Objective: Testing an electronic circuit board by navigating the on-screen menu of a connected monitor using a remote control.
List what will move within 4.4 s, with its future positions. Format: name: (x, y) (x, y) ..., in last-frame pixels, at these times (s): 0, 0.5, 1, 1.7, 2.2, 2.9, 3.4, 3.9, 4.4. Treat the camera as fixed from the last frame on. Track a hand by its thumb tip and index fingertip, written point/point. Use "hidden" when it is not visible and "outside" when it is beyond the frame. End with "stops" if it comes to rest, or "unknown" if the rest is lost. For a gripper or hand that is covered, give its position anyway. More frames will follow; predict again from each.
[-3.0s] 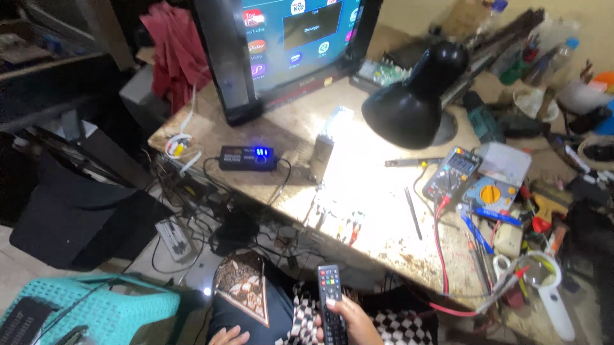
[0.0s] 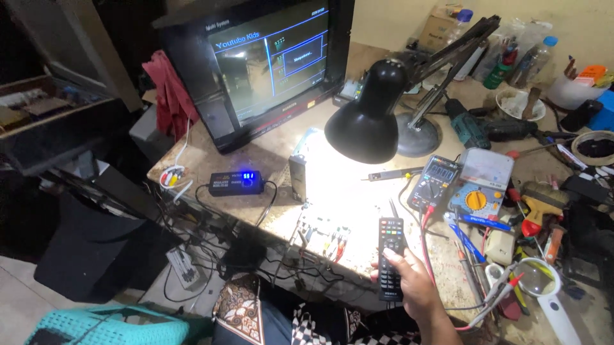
black remote control: (390, 259) (390, 262) (382, 256) (371, 250) (379, 260) (380, 261) (377, 264) (377, 266) (382, 272)
right hand: (395, 255)/(408, 253) (385, 255)/(391, 249) (375, 257)/(376, 260) (371, 257)/(369, 257) (378, 259)/(376, 257) (376, 253)/(370, 255) (369, 256)/(364, 265) (370, 256)/(367, 263) (374, 266)/(368, 260)

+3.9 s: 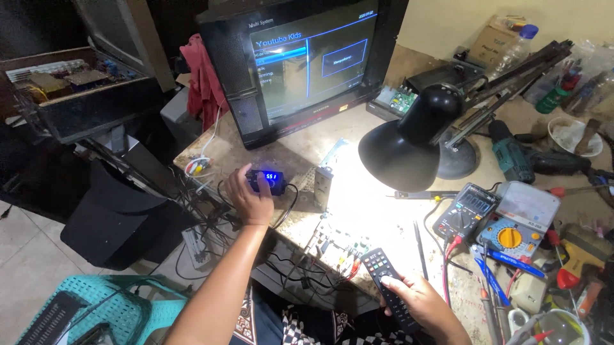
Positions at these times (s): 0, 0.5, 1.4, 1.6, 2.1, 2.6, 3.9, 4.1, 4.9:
right hand: (385, 278)/(381, 283) (388, 289)/(382, 279) (394, 284)/(386, 294) (393, 283)/(387, 298) (388, 289)/(377, 289) (385, 290)/(383, 287) (384, 288)/(393, 279) (386, 288)/(395, 279) (406, 294)/(395, 291)

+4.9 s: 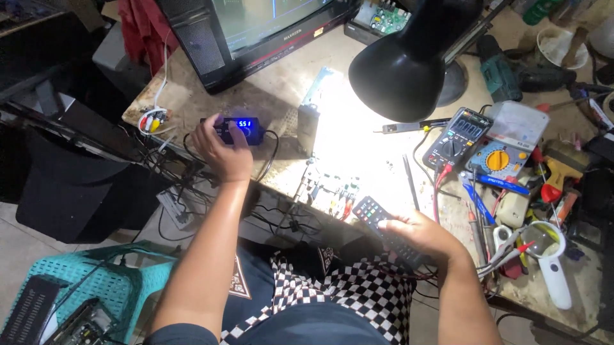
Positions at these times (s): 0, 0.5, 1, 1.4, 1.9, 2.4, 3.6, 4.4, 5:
right hand: (398, 226)/(387, 224) (402, 224)/(388, 220) (399, 223)/(387, 217) (398, 225)/(387, 218) (395, 222)/(386, 214) (390, 220)/(384, 212) (383, 222)/(385, 214) (378, 220)/(387, 207) (379, 220)/(386, 206)

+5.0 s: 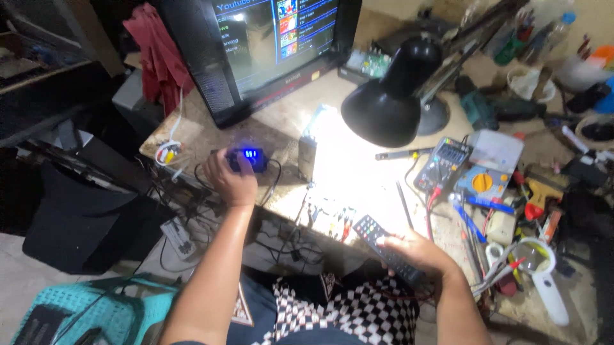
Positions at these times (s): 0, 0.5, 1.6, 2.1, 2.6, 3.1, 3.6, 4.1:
left hand: (236, 153)/(231, 154) (244, 157)/(236, 151) (248, 151)/(240, 150) (242, 152)/(235, 149) (241, 154)/(229, 151) (241, 154)/(227, 149) (236, 153)/(227, 148) (227, 155)/(224, 147)
right hand: (378, 240)/(385, 229) (393, 243)/(386, 257) (391, 238)/(382, 248) (386, 236)/(375, 240) (379, 236)/(370, 240) (380, 236)/(371, 235) (381, 237)/(371, 236) (387, 241)/(377, 249)

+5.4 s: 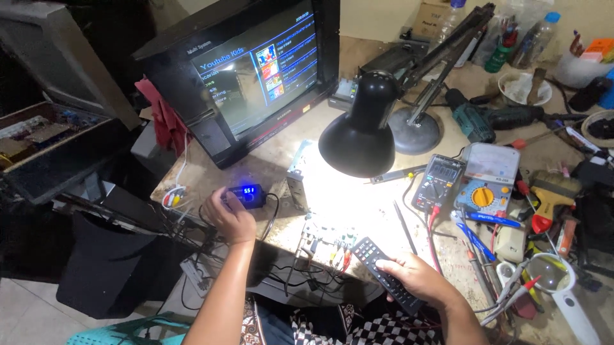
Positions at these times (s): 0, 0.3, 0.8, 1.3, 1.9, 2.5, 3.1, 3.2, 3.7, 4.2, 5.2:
black remote control: (387, 276) (389, 274) (392, 274) (386, 295) (383, 303) (374, 310) (388, 284) stops
right hand: (379, 263)/(382, 254) (387, 261)/(385, 263) (393, 275)/(384, 264) (380, 285)/(378, 292) (383, 290)/(379, 302) (365, 299)/(365, 306) (379, 271)/(385, 279) (378, 271)/(383, 280) (380, 272)/(385, 283) (382, 273)/(380, 285) (385, 275)/(379, 286)

